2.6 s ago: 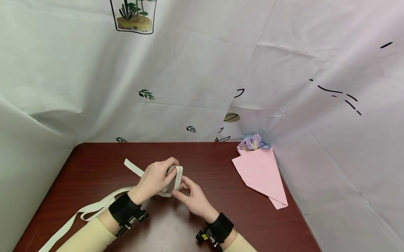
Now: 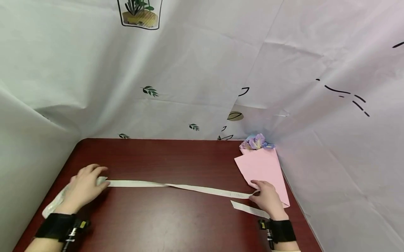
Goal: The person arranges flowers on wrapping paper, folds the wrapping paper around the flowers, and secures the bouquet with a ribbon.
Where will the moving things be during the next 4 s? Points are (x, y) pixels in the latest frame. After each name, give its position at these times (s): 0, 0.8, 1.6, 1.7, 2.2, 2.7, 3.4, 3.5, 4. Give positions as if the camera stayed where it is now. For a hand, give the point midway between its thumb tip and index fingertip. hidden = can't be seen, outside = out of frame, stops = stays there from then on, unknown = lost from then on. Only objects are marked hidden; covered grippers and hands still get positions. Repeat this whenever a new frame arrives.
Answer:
left hand: (107, 178) (152, 188) (85, 196) (81, 200) (75, 221) (84, 206) (91, 195) stops
right hand: (251, 190) (211, 193) (211, 189) (211, 189) (212, 189) (229, 176) (284, 188) stops

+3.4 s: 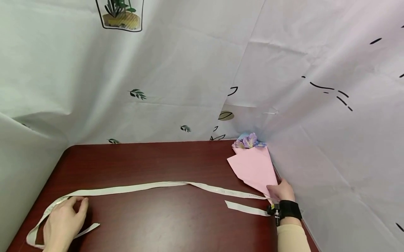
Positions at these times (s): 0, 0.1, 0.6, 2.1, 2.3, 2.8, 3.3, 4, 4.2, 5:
flower bouquet in pink wrapping paper: (255, 167) (255, 167) (255, 165) (241, 164) (229, 163) (212, 168) (206, 167) (199, 167) stops
left hand: (80, 203) (80, 203) (78, 205) (120, 190) (153, 182) (204, 181) (205, 175) (190, 150) (187, 152) (188, 165)
right hand: (277, 185) (277, 186) (276, 185) (245, 182) (231, 182) (210, 185) (200, 187) (193, 191) (193, 190) (193, 185)

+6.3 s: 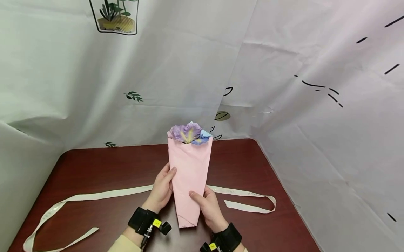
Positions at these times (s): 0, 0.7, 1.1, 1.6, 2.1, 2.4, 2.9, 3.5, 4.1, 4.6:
flower bouquet in pink wrapping paper: (189, 172) (184, 173) (182, 172) (183, 175) (180, 178) stops
left hand: (177, 165) (177, 174) (172, 178) (175, 191) (169, 193) (170, 195) (174, 200) (176, 202) stops

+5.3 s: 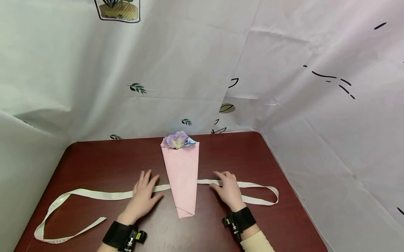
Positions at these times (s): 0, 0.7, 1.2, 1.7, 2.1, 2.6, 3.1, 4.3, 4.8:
white ribbon: (162, 188) (165, 187) (167, 186) (170, 189) (169, 185) (171, 164) (198, 175) (185, 184) (183, 178)
left hand: (162, 188) (149, 194) (128, 178) (135, 163) (143, 164) (172, 155) (192, 170) (190, 160) (176, 152)
right hand: (212, 181) (219, 187) (234, 179) (229, 167) (224, 164) (202, 162) (185, 177) (182, 175) (186, 171)

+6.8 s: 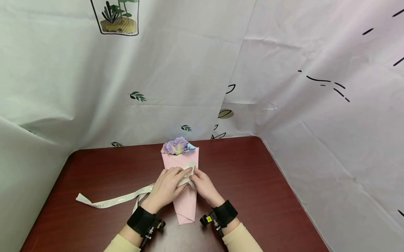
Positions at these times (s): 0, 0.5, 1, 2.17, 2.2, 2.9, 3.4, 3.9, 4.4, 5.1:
white ribbon: (187, 178) (186, 178) (187, 179) (185, 184) (185, 184) (185, 187) (187, 183) (188, 187) stops
left hand: (190, 178) (190, 178) (186, 184) (182, 184) (182, 184) (178, 188) (179, 188) (180, 187) (181, 188) (177, 188)
right hand: (190, 170) (192, 169) (194, 169) (189, 195) (190, 195) (217, 186) (231, 176) (199, 193) (201, 195) (198, 190)

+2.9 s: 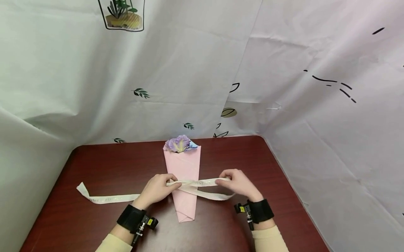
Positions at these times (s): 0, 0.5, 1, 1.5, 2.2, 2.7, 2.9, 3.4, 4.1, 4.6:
left hand: (180, 186) (181, 186) (182, 186) (183, 186) (179, 186) (171, 193) (171, 192) (169, 193) (158, 195) (149, 193)
right hand: (219, 185) (234, 175) (201, 192) (203, 194) (200, 188) (206, 189) (207, 187) (207, 193) (219, 193) (229, 194)

